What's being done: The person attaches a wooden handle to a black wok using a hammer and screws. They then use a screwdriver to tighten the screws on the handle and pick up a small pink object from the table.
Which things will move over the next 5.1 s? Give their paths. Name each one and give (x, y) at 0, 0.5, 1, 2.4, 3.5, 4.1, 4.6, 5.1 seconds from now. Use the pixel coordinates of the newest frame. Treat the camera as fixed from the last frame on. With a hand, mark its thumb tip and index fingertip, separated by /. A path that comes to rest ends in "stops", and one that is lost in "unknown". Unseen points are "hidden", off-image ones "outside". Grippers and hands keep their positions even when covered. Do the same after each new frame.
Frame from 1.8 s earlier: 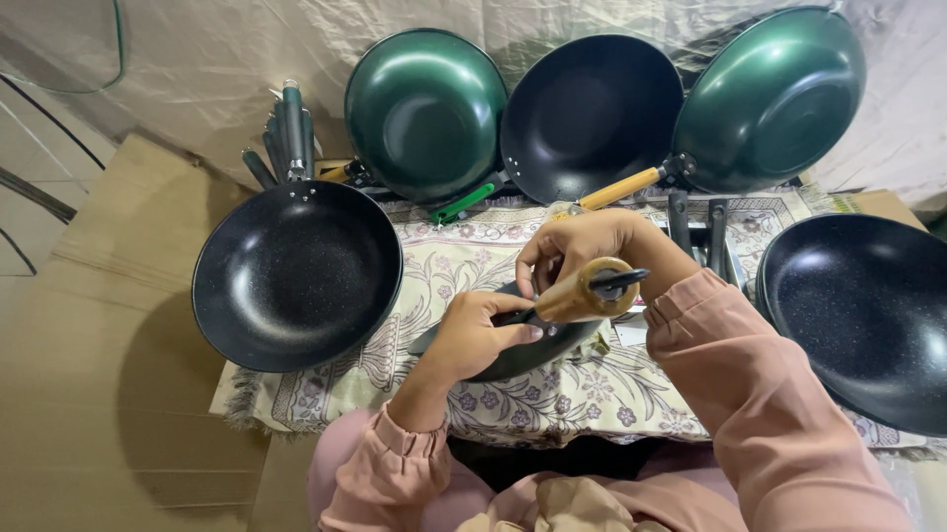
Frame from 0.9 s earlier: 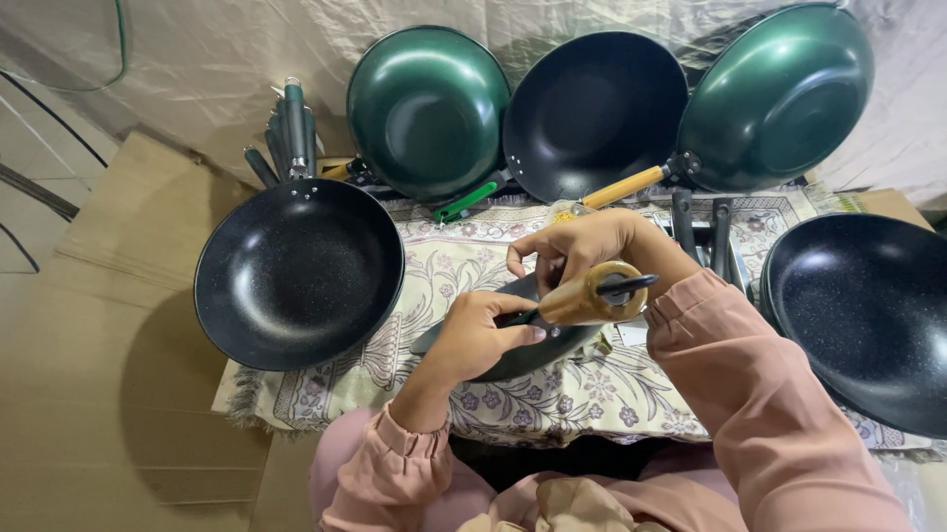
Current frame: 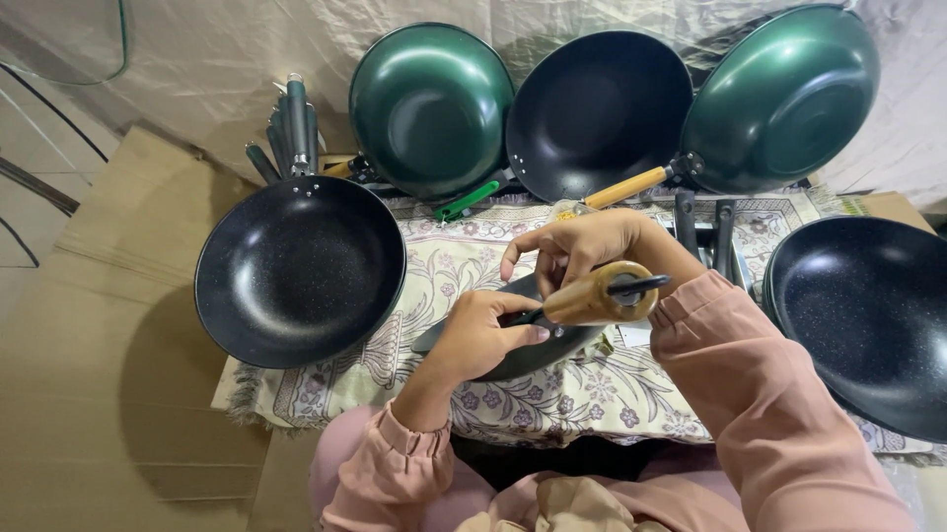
green and black wok with wooden handle: (525, 328) (524, 327) (522, 327) (540, 306) (541, 307) (531, 303) stops
right hand: (567, 302)/(516, 273) (579, 294)/(501, 259) (580, 312)/(517, 262) (669, 291)/(673, 278) (698, 349)/(697, 351) (631, 310)/(638, 300) (568, 318)/(587, 305) (572, 313)/(587, 308)

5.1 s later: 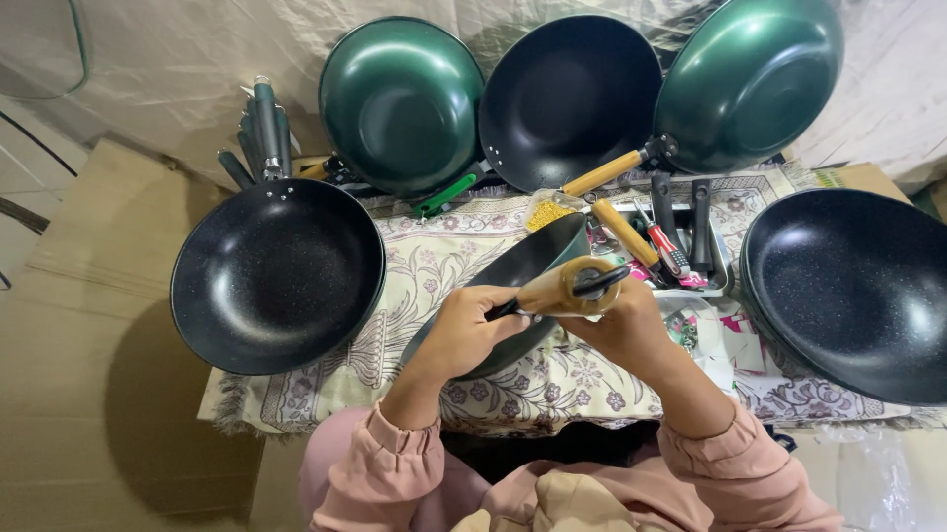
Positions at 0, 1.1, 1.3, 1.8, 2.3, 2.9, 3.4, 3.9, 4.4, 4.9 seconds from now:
right hand: (548, 303)/(563, 297) (560, 300)/(563, 303) (562, 301)/(564, 302) (564, 303)/(564, 307) (559, 299)/(570, 304) (556, 299)/(577, 301) (560, 299)/(577, 311) (563, 305)/(571, 305) stops

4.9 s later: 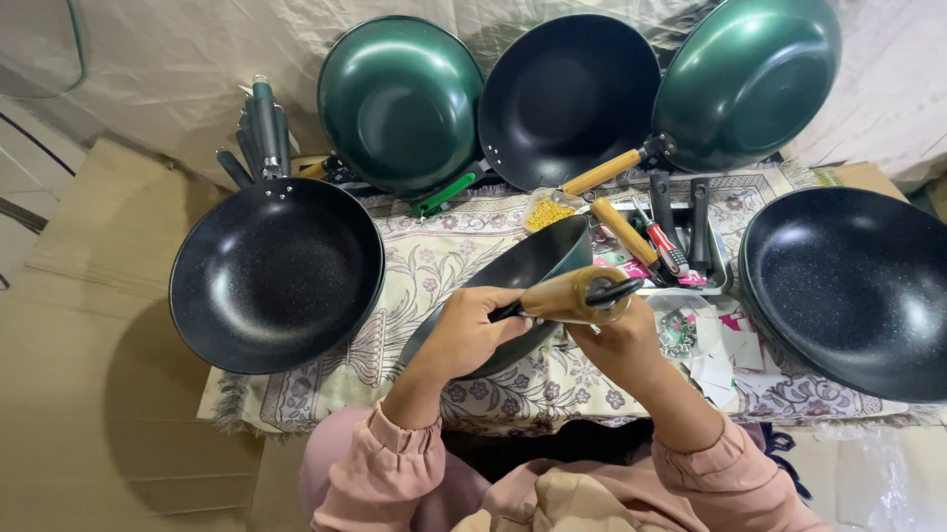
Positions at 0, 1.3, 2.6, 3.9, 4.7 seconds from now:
left hand: (523, 324)/(535, 298) (525, 324)/(536, 299) (524, 324)/(535, 300) (530, 324)/(537, 281) (520, 315)/(539, 273)

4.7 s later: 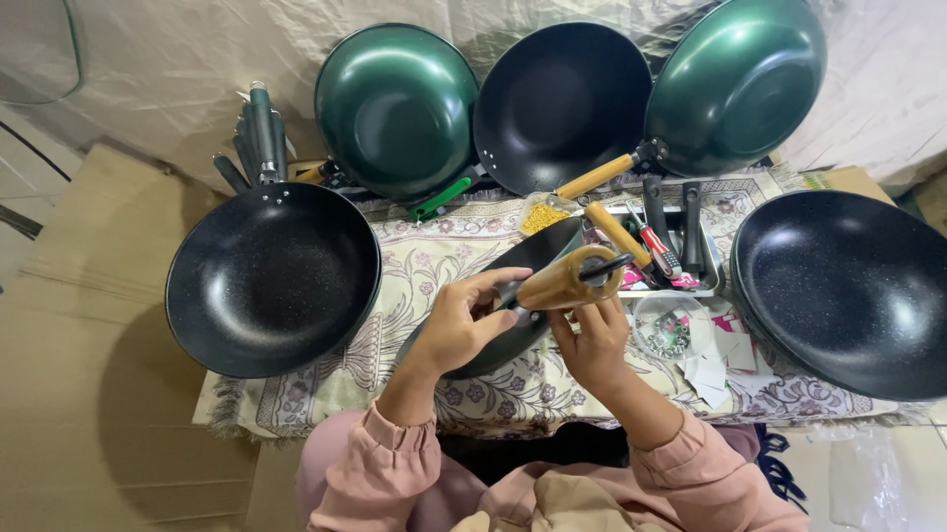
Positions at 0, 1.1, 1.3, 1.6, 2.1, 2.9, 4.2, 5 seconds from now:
small metal screw: hidden hidden hidden hidden hidden hidden (656, 278) (497, 253)
left hand: (515, 315)/(533, 273) (511, 325)/(530, 269) (513, 327)/(529, 269) (517, 324)/(528, 267) (517, 324)/(527, 266) (517, 325)/(526, 268) (517, 325)/(523, 260) (519, 332)/(498, 239)
right hand: (551, 294)/(557, 292) (554, 299)/(558, 310) (554, 299)/(559, 303) (572, 292)/(580, 292) (654, 309)/(654, 306) (646, 327)/(644, 321) (661, 288)/(664, 273) (505, 256)/(508, 247)

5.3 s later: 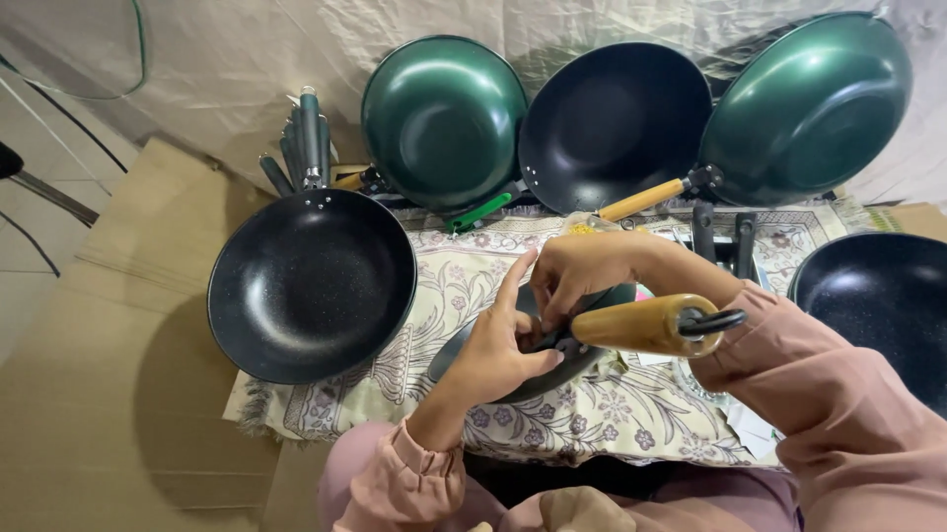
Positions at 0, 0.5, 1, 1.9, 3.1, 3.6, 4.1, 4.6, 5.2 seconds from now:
green and black wok with wooden handle: (536, 343) (536, 340) (534, 340) (535, 333) (533, 326) (542, 326) stops
left hand: (553, 359)/(529, 252) (554, 355)/(530, 257) (552, 358)/(531, 265) (560, 362)/(550, 310) (557, 347)/(559, 339) (549, 335)/(545, 328) stops
right hand: (547, 334)/(547, 323) (544, 334)/(546, 332) (549, 332)/(550, 334) (603, 341)/(576, 345) (593, 319)/(580, 290) (698, 346)/(697, 337) (725, 365)/(720, 366) (721, 363)/(713, 358) (722, 364)/(718, 369)

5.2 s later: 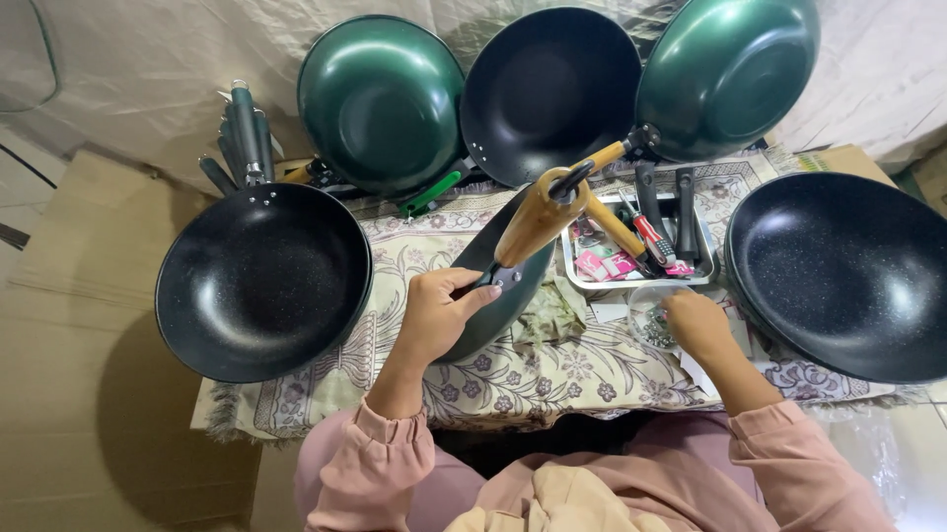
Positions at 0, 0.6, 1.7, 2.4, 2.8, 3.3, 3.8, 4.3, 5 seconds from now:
left hand: (496, 288)/(495, 289) (495, 289)/(495, 289) (504, 294)/(497, 289) (505, 296)/(502, 289) (505, 301)/(503, 291) stops
right hand: (672, 307)/(669, 312) (662, 319)/(664, 315) (512, 287)/(512, 279) (516, 286)/(508, 285) (515, 290)/(511, 286) (514, 296)/(514, 284) (516, 289)/(511, 286) stops

